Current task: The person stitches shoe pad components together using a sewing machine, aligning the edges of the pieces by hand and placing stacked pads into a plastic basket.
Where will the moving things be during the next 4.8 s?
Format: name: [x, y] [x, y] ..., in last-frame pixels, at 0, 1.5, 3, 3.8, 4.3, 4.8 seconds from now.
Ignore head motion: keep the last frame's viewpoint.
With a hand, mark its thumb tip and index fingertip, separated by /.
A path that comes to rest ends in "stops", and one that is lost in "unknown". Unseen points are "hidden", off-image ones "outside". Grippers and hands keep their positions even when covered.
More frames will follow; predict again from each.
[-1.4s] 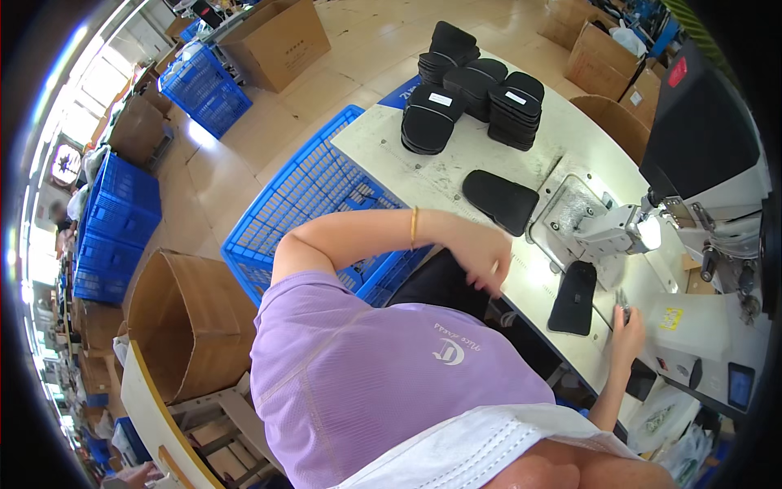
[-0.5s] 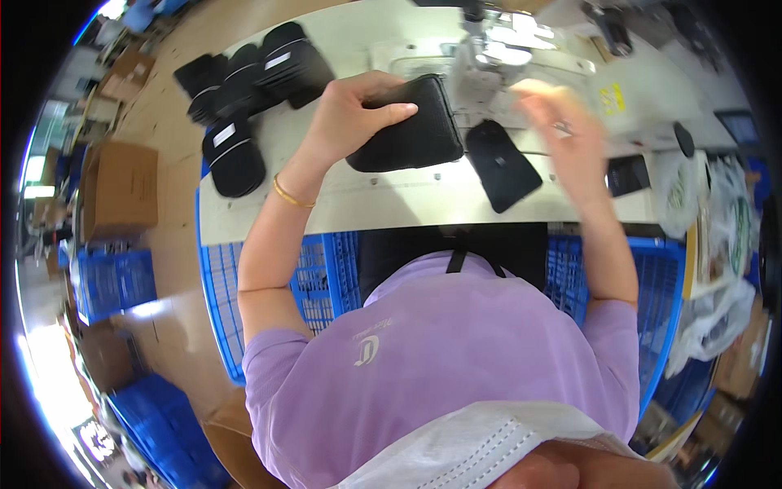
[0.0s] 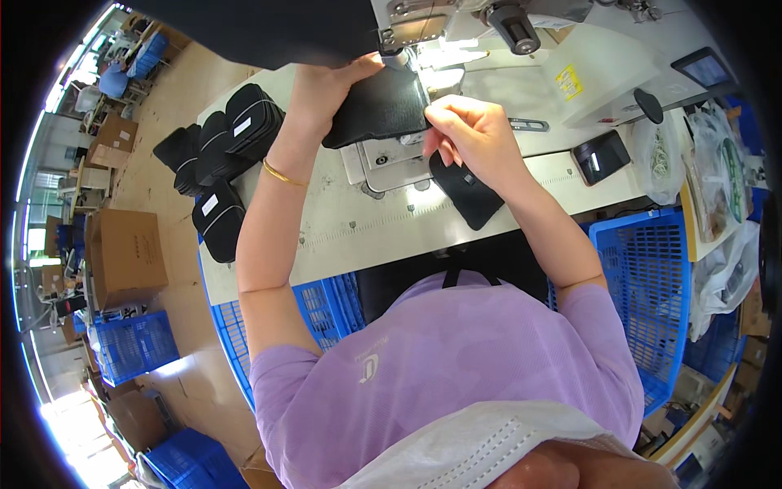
black layered shoe pad: [376, 105] [358, 83] [388, 87] [383, 88] [399, 104] hidden
left hand: [376, 65]/[372, 49] [387, 118]/[405, 97] [367, 111]/[379, 85] [411, 147]/[421, 108] [404, 116]/[398, 85] [344, 47]/[339, 39]
right hand: [431, 113]/[429, 136] [426, 96]/[421, 117] [425, 129]/[415, 132] [417, 120]/[399, 130] [429, 113]/[408, 124] [474, 145]/[454, 151]

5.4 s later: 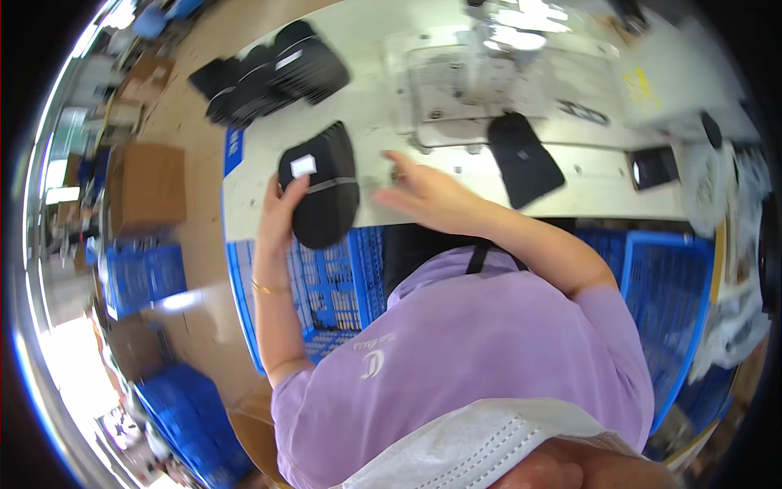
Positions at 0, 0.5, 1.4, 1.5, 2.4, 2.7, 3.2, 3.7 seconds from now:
thick stack of black foam pads: [320, 186] [450, 206] [439, 185] [438, 179] [415, 151] [425, 154] [435, 165] [409, 153]
white rubber band: [330, 183] [495, 209] hidden hidden hidden hidden hidden hidden
left hand: [304, 176]/[296, 165] [397, 219]/[385, 130] [353, 167]/[375, 146] [351, 163]/[385, 142] [426, 225]/[418, 159] [428, 212]/[417, 150] [417, 146]/[402, 127] [411, 85]/[403, 93]
right hand: [376, 199]/[392, 164] [430, 202]/[433, 172] [711, 173]/[712, 178] [680, 162]/[681, 168] [427, 212]/[451, 105] [436, 211]/[462, 114] [513, 209]/[519, 183] [656, 279]/[650, 284]

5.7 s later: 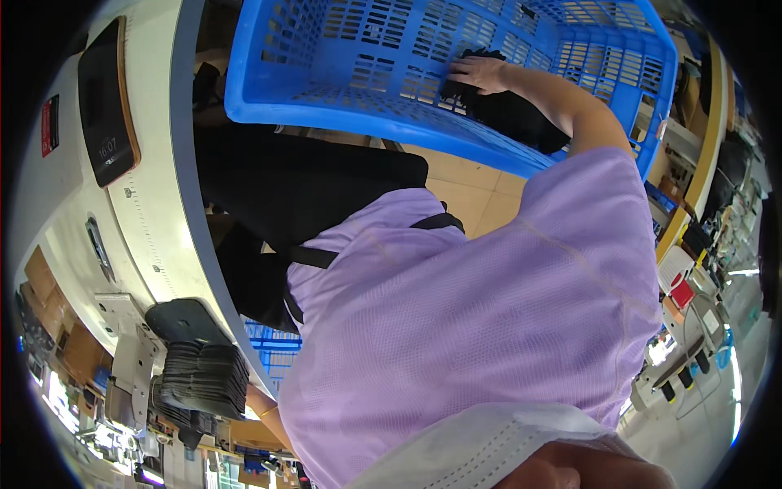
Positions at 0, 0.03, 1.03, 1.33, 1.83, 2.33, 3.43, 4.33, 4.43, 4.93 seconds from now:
thick stack of black foam pads: [204, 378] [203, 379] [206, 392] [206, 392] [206, 392] [206, 392] [202, 369] [199, 383] [199, 390] [206, 472]
large stack of black fabric pieces: [479, 83] [478, 83] [224, 217] [275, 243] [303, 262] [335, 288] [180, 336] [171, 324] [172, 335] [171, 430]
left hand: [215, 425]/[213, 430] [216, 426]/[214, 432] [193, 366]/[134, 280] [300, 286]/[252, 231] [331, 318]/[275, 257] [337, 332]/[284, 278] [196, 391]/[178, 376] [195, 397]/[182, 395] [196, 381]/[175, 380] [186, 409]/[170, 423]
right hand: [479, 90]/[448, 75] [479, 89]/[448, 75] [285, 260]/[259, 133] [317, 287]/[286, 206] [307, 289]/[282, 195] [342, 338]/[227, 338] [176, 358]/[142, 357] [105, 322]/[64, 319] [183, 344]/[138, 341] [141, 372]/[124, 382]

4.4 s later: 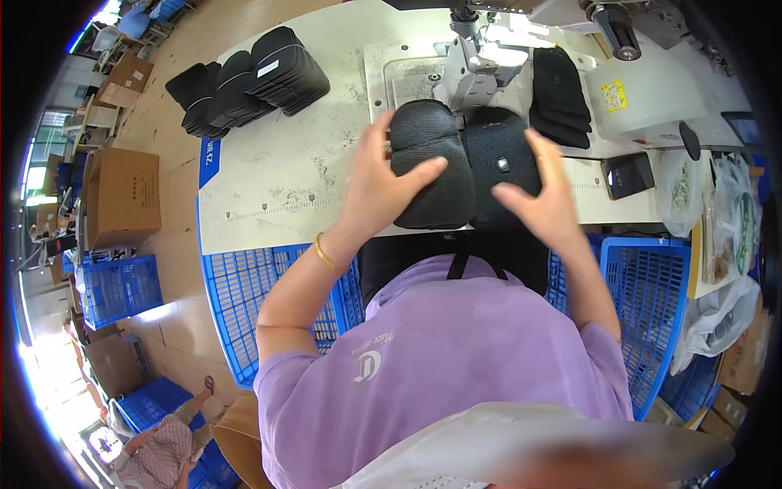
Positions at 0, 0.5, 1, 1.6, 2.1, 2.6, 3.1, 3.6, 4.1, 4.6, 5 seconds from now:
thick stack of black foam pads: [431, 165] [457, 158] stops
large stack of black fabric pieces: [503, 165] [542, 157] stops
black foam pad: hidden [421, 143] [409, 128] [408, 117] [432, 69] [438, 73] [446, 55] [442, 48] [433, 36] [427, 32] [440, 41]
black fabric piece with loop: hidden [535, 128] [451, 109] [431, 92] [432, 69] [438, 73] [446, 55] [442, 48] [433, 36] [427, 32] [440, 41]
left hand: [436, 162]/[393, 113] [430, 139]/[390, 87] [409, 111]/[401, 88] [396, 91]/[387, 64] [430, 23]/[426, 13] [443, 103]/[447, 54] [434, 97]/[463, 74] [425, 96]/[456, 72] [432, 80]/[458, 55] [444, 79]/[462, 58] [422, 51]/[445, 33]
right hand: [506, 178]/[527, 136] [547, 147]/[565, 133] [484, 165]/[486, 159] [487, 152]/[483, 136] [487, 83]/[473, 95] [478, 87]/[463, 86] [458, 120]/[447, 76] [436, 122]/[434, 71] [442, 100]/[442, 51] [447, 101]/[449, 51] [453, 96]/[449, 60]

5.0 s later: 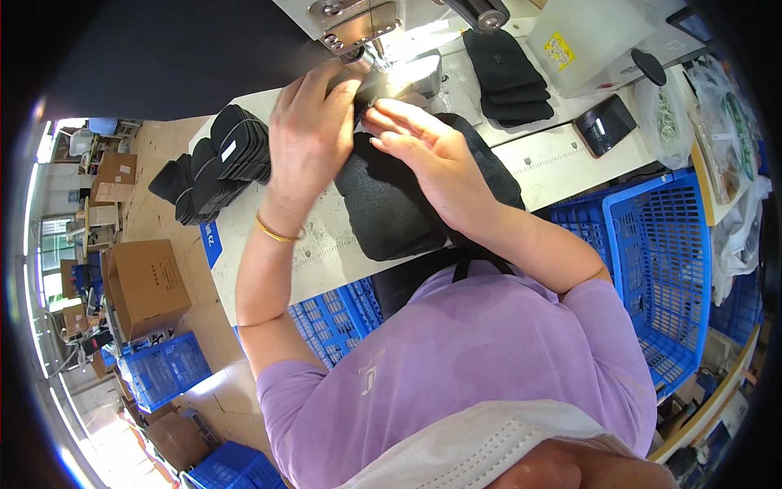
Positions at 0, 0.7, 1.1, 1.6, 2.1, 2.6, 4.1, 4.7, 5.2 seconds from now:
black foam pad: [354, 83] [353, 115] [369, 122] [368, 122] [323, 107] [311, 102] [370, 131] [359, 101] [370, 113]
black fabric piece with loop: [354, 83] [353, 115] [369, 122] [368, 122] [323, 107] [311, 102] [370, 131] [359, 101] [370, 113]
left hand: [344, 99]/[355, 74] [398, 142]/[408, 103] [391, 161]/[399, 144] [391, 161]/[396, 143] [375, 129]/[381, 104] [367, 107]/[374, 82] [396, 179]/[409, 146] [365, 138]/[395, 100] [323, 96]/[337, 86]
right hand: [383, 135]/[372, 96] [417, 132]/[394, 125] [427, 148]/[410, 159] [424, 144]/[417, 164] [405, 99]/[397, 123] [413, 120]/[401, 135] [422, 151]/[398, 143] [411, 117]/[384, 108] [454, 177]/[474, 121]

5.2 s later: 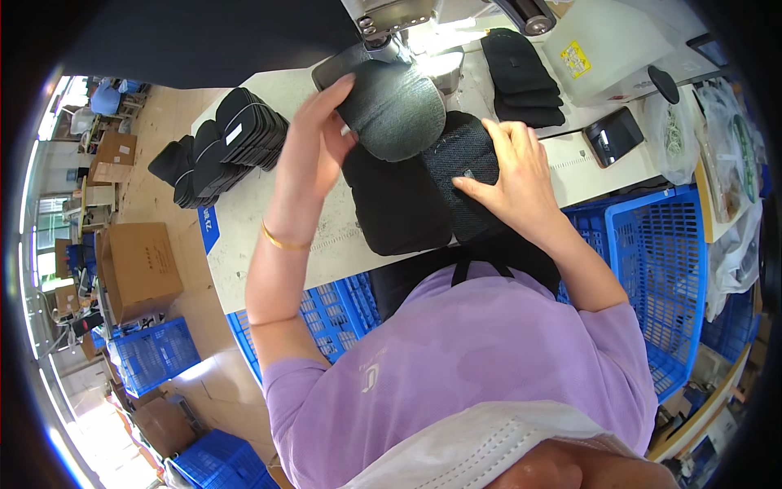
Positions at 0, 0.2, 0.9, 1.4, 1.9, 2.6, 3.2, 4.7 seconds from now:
black foam pad: [385, 104] [343, 49] hidden hidden hidden hidden hidden hidden
black fabric piece with loop: [385, 104] [343, 49] hidden hidden hidden hidden hidden hidden
black foam pad: [398, 196] [398, 196] [380, 171] [395, 186] [367, 172] [356, 176] [378, 101] [378, 82]
black fabric piece with loop: [467, 174] [470, 171] [504, 99] [541, 84] [389, 148] [370, 145] [377, 102] [375, 83]
left hand: [339, 83]/[353, 74] [335, 33]/[340, 40] [379, 161]/[342, 113] [394, 179]/[350, 137] [353, 153]/[340, 129] [330, 154]/[312, 127] [348, 48]/[345, 40] [381, 121]/[398, 95]
right hand: [464, 175]/[488, 121] [468, 172]/[496, 119] [543, 91]/[560, 67] [574, 84]/[608, 65] [442, 179]/[431, 175] [440, 191]/[434, 178] [430, 101]/[419, 107] [400, 153]/[381, 104]

